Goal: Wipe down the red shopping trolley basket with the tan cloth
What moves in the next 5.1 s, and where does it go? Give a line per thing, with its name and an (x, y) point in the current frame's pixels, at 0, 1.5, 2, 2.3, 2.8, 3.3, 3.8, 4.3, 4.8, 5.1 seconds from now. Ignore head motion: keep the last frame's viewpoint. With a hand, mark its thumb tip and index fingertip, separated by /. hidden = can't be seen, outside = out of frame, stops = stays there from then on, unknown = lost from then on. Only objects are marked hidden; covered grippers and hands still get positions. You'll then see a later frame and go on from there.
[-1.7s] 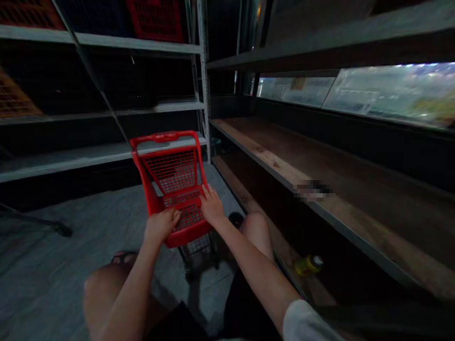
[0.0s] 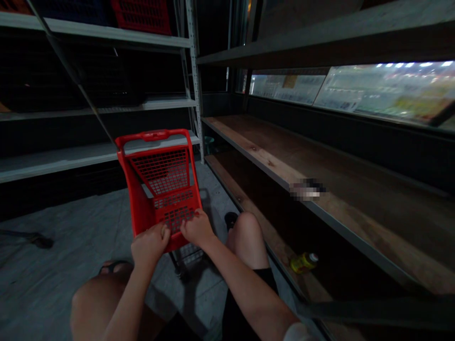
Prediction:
red shopping trolley: (164, 194) (176, 189) (173, 186) (175, 188) (164, 189) (153, 194) (151, 194) (157, 192) stops
tan cloth: hidden (163, 213) (168, 215) (157, 198) (168, 205) (180, 205) (113, 199) (130, 200) (187, 198) (137, 201)
left hand: (164, 224)/(160, 233) (165, 220)/(173, 214) (164, 221)/(171, 216) (152, 194)/(159, 191) (167, 202)/(168, 198) (178, 200)/(177, 199) (112, 203)/(114, 197) (125, 203)/(129, 198) (177, 200)/(182, 192) (124, 198)/(128, 193)
right hand: (181, 220)/(185, 225) (201, 212)/(205, 218) (185, 226)/(187, 232) (200, 218)/(204, 226) (191, 219)/(195, 227) (191, 206)/(195, 210) (187, 207)/(195, 210) (198, 201)/(204, 205) (203, 194)/(206, 199) (204, 188)/(205, 193)

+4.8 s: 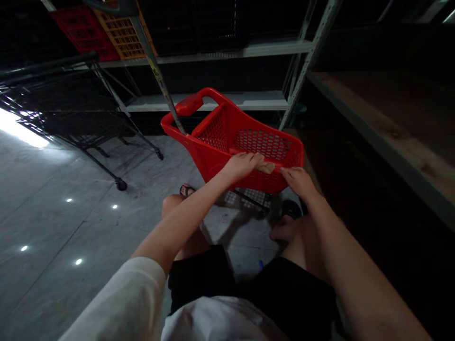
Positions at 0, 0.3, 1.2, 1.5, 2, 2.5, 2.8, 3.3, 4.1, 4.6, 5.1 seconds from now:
red shopping trolley: (236, 150) (235, 148) (241, 142) (237, 141) (237, 142) (239, 141) (237, 142) (236, 143) (230, 149) (219, 148) (219, 149)
tan cloth: (264, 167) (222, 151) (229, 154) (246, 157) (217, 163) (242, 163) (256, 164) (242, 168) (278, 175) hidden hidden
left hand: (254, 165)/(261, 159) (215, 145)/(217, 141) (217, 148)/(206, 141) (218, 144)/(205, 150) (212, 146)/(204, 150) (202, 152)/(204, 146) (234, 156)/(239, 147) (224, 154)/(228, 151) (212, 159)/(217, 156) (255, 178)/(254, 175) (262, 182)/(257, 181)
right hand: (280, 170)/(279, 176) (283, 164)/(280, 169) (232, 160)/(226, 145) (256, 158)/(251, 148) (231, 156)/(223, 150) (220, 158)/(218, 144) (261, 155)/(256, 144) (248, 160)/(241, 151) (280, 168)/(274, 159) (270, 185)/(261, 177) (269, 192)/(262, 180)

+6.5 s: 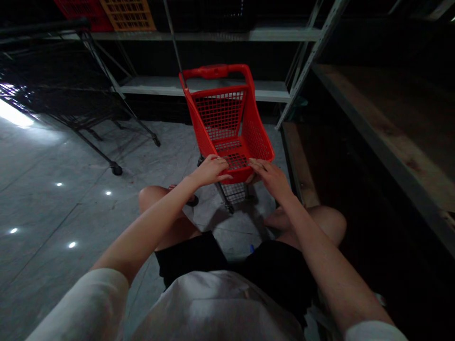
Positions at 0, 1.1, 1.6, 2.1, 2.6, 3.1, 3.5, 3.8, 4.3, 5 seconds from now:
red shopping trolley: (227, 131) (230, 125) (222, 126) (216, 129) (218, 132) (229, 130) (235, 127) (241, 127) (246, 126) (251, 130)
tan cloth: (251, 177) (239, 177) (237, 171) (239, 167) (228, 178) (240, 160) (225, 168) (242, 162) (245, 155) (257, 149)
left hand: (232, 175)/(227, 172) (224, 166)/(223, 170) (226, 173)/(227, 165) (214, 175)/(214, 178) (210, 173)/(205, 179) (214, 171)/(210, 174) (219, 176)/(216, 178) (218, 175)/(214, 179) (230, 165)/(229, 163) (227, 162)/(229, 157)
right hand: (260, 173)/(249, 164) (240, 172)/(231, 161) (240, 170)/(233, 163) (244, 163)/(233, 160) (235, 174)/(224, 170) (246, 155)/(238, 149) (231, 168)/(222, 164) (247, 153)/(241, 151) (250, 153)/(244, 147) (259, 151)/(253, 142)

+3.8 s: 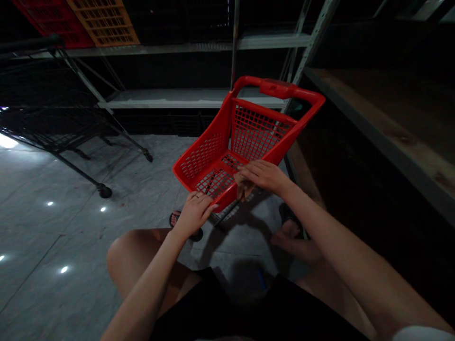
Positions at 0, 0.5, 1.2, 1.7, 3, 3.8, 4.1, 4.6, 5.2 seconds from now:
red shopping trolley: (239, 146) (244, 144) (251, 148) (251, 153) (266, 153) (267, 146) stops
tan cloth: (243, 186) (247, 177) (260, 170) (297, 162) (280, 177) (297, 160) (265, 172) (286, 163) (322, 143)
left hand: (217, 205)/(212, 208) (230, 190)/(229, 187) (226, 186)/(228, 179) (225, 185)/(225, 181) (273, 172)/(280, 171) (283, 159)/(283, 153) (282, 157)/(282, 149) (283, 158)/(282, 152) (280, 160)/(277, 155)
right hand: (248, 175)/(241, 173) (252, 175)/(245, 167) (263, 172)/(254, 162) (306, 160)/(295, 150) (278, 180)/(275, 174) (302, 158)/(302, 153) (265, 171)/(264, 171) (286, 163)/(287, 162) (321, 149)/(323, 143)

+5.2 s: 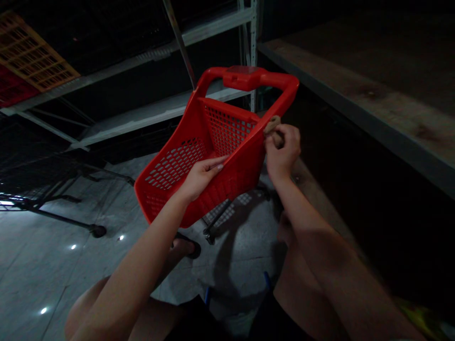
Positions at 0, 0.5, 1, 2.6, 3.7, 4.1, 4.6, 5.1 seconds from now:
red shopping trolley: (212, 152) (207, 152) (206, 154) (204, 151) (204, 152) (200, 149) (181, 147) (177, 146)
tan cloth: (274, 130) (252, 156) (252, 172) (239, 185) (253, 178) (244, 158) (198, 181) (214, 155)
left hand: (227, 166)/(229, 157) (225, 163)/(226, 154) (228, 167)/(230, 156) (232, 146)/(237, 133) (234, 147)/(240, 135) (224, 151)/(229, 134) (191, 166)/(195, 156) (193, 161)/(198, 149)
right hand: (275, 137)/(274, 130) (257, 155)/(252, 151) (256, 172)/(253, 164) (245, 176)/(245, 174) (253, 178)/(254, 170) (245, 161)/(244, 151) (200, 185)/(195, 178) (213, 155)/(212, 151)

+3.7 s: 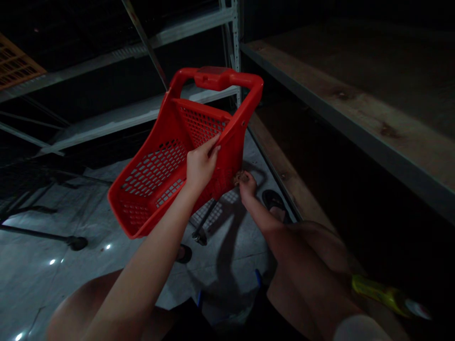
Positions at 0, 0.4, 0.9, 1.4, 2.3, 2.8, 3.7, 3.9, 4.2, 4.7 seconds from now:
red shopping trolley: (186, 154) (183, 152) (163, 149) (159, 148) (156, 152) (154, 149) (153, 147) stops
tan cloth: (240, 178) (230, 158) (184, 184) (200, 156) (189, 170) (196, 160) (195, 170) (211, 156) (192, 178) (190, 180)
left hand: (217, 148)/(222, 136) (207, 153)/(213, 136) (174, 169)/(179, 158) (176, 163)/(181, 151) (177, 159)/(182, 148) (169, 167)/(174, 153) (166, 166)/(171, 154) stops
right hand: (240, 178)/(241, 170) (231, 162)/(229, 152) (185, 188)/(180, 181) (198, 156)/(197, 152) (186, 168)/(185, 165) (198, 157)/(199, 152) (197, 165)/(198, 163) (212, 154)/(214, 151) (189, 182)/(190, 177) (192, 172)/(194, 168)

